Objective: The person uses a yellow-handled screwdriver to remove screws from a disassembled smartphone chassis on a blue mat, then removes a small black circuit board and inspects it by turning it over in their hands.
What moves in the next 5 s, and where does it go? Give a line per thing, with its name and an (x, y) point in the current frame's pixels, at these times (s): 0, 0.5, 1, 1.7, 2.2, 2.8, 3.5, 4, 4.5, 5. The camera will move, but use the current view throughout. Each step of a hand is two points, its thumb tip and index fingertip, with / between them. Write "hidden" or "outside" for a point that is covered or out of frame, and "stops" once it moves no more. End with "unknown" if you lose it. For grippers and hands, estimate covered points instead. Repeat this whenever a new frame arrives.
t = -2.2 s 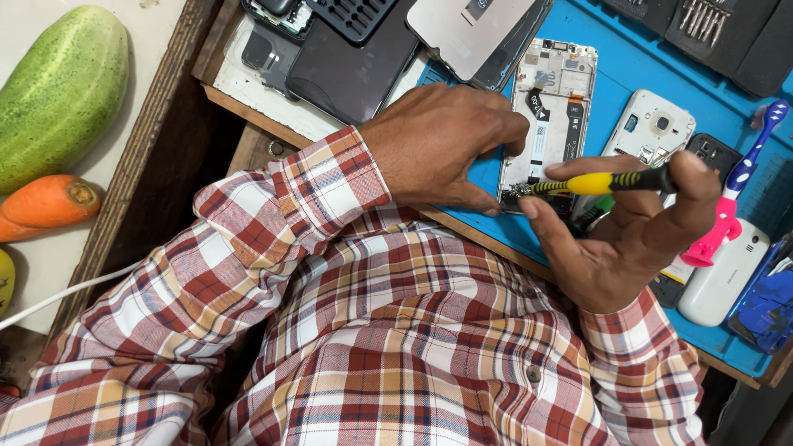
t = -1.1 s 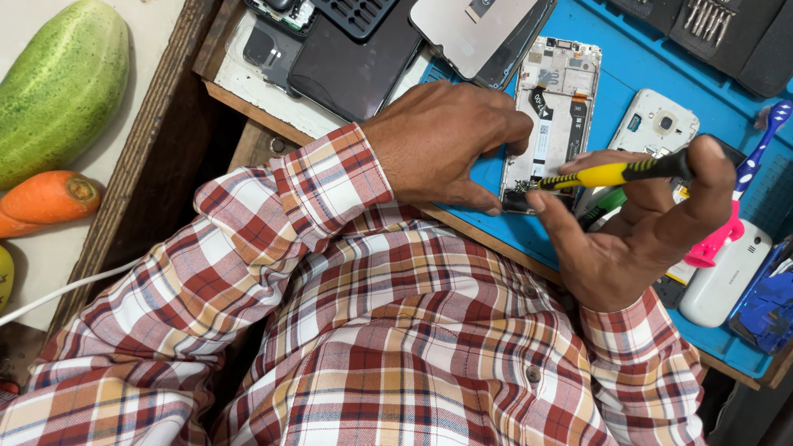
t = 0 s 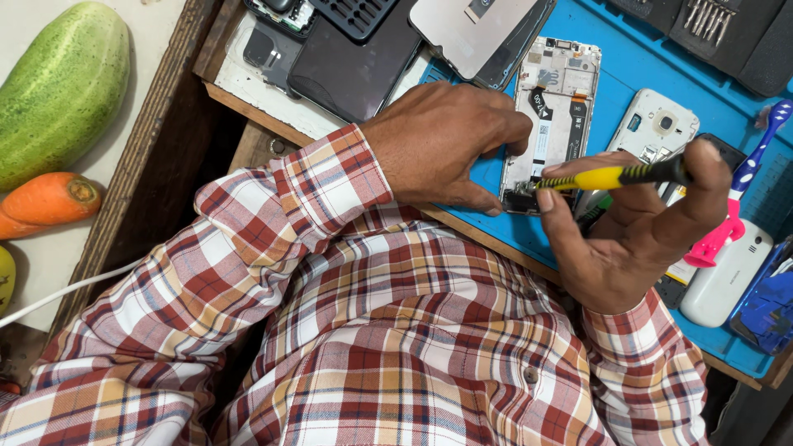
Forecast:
yellow and black screwdriver: (602, 178) (597, 185) (603, 183) (594, 177) (602, 176) (604, 171) (611, 171) (602, 171) (619, 173) (602, 173)
silver-backed phone display panel: (475, 14) (475, 14) (475, 14) outside (501, 25) stops
left hand: (493, 215)/(501, 154) (493, 216)/(500, 156) outside (465, 98)/outside (489, 136)/(501, 103) (495, 224)/(465, 186) (487, 211)/(498, 174) unknown
right hand: (543, 197)/(682, 166) (537, 202)/(683, 169) (547, 194)/(690, 159) (537, 194)/(682, 154) (545, 192)/(692, 156) (542, 188)/(695, 154) (554, 196)/(686, 151) (549, 194)/(688, 151) (557, 198)/(686, 152) (549, 194)/(610, 149)

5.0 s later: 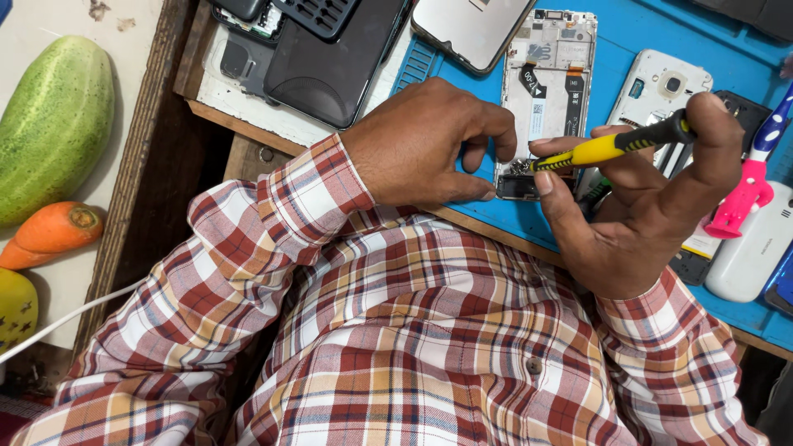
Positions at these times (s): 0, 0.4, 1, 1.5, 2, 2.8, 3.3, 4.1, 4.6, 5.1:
yellow and black screwdriver: (600, 150) (617, 148) (641, 140) (641, 138) (607, 156) (581, 174) (577, 168) (581, 175) (584, 165) (582, 164)
left hand: (490, 199)/(496, 160) (491, 198)/(498, 162) (524, 199)/(498, 182) (479, 200)/(470, 160) (482, 191)/(483, 157) (483, 168)/(496, 155) stops
right hand: (549, 177)/(603, 124) (556, 183)/(576, 157) (579, 177)/(716, 126) (584, 179)/(732, 125) (560, 184)/(685, 135) (534, 191)/(652, 143) (531, 190)/(648, 137) (529, 191)/(653, 143) (530, 190)/(657, 132) (532, 187)/(659, 126)

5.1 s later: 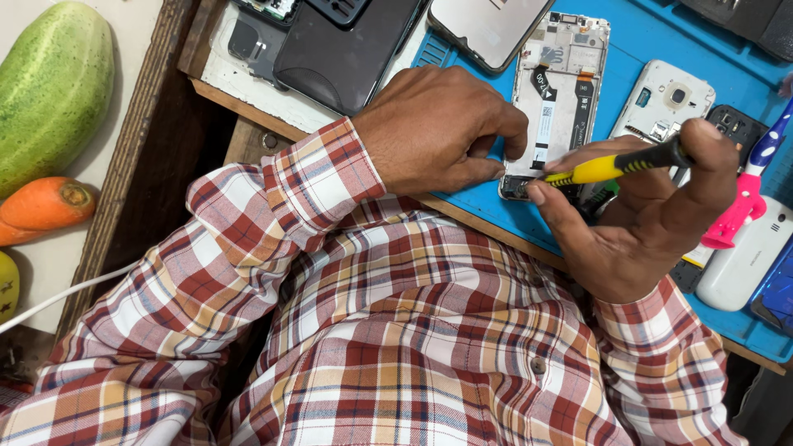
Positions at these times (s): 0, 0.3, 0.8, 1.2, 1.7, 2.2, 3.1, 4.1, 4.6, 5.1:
right hand: (540, 189)/(688, 134) (541, 189)/(685, 136) (547, 187)/(688, 134) (544, 186)/(695, 124) (546, 190)/(689, 134) (547, 193)/(693, 138) (555, 189)/(709, 134) (542, 190)/(695, 142) stops

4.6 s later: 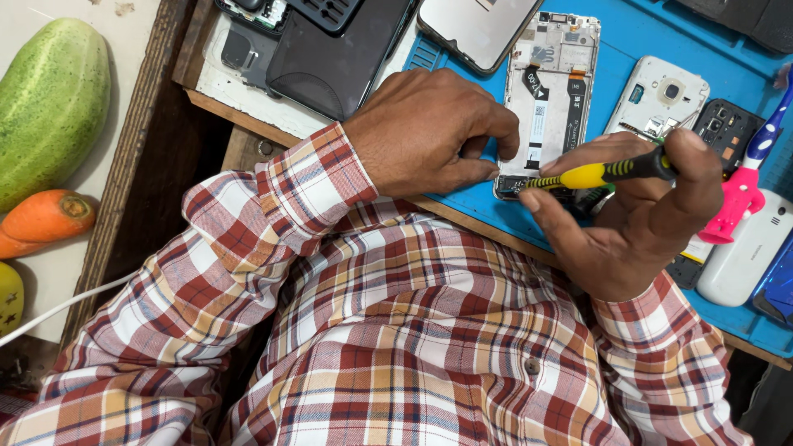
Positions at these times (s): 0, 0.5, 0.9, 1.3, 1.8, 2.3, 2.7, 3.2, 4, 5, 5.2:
yellow and black screwdriver: (586, 176) (588, 173) (588, 173) (592, 170) (596, 165) (602, 161) (599, 164) (602, 163) (601, 162) (588, 178) (594, 156)
right hand: (531, 190)/(672, 137) (534, 190)/(674, 133) (529, 190)/(675, 136) (535, 192)/(678, 133) (540, 186)/(685, 128) (549, 187)/(696, 123) (549, 187)/(688, 125) (547, 185)/(704, 126) (551, 186)/(698, 125) (535, 194)/(678, 139) (550, 190)/(697, 140)

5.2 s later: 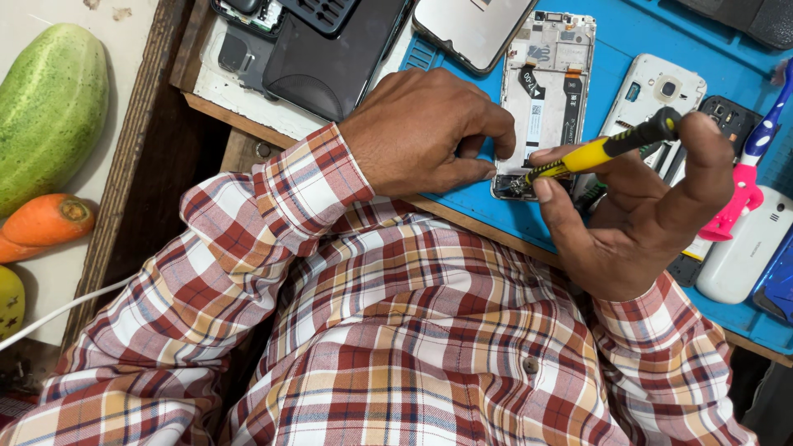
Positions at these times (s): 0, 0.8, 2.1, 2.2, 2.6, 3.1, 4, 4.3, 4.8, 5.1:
yellow and black screwdriver: (590, 155) (592, 155) (666, 134) (640, 144) outside (740, 132) stops
disassembled white smartphone chassis: (544, 107) (544, 107) (544, 107) (544, 107) (544, 107) (544, 107) (573, 154) (530, 133) (566, 127) (566, 131)
right hand: (548, 189)/(691, 137) (553, 187)/(685, 135) (591, 178)/(746, 131) (575, 180)/(724, 130) (686, 169)/outside (647, 149)/(722, 87) (584, 248)/(599, 203) (508, 252)/(534, 212) (491, 238)/(518, 216) (482, 250)/(513, 221)

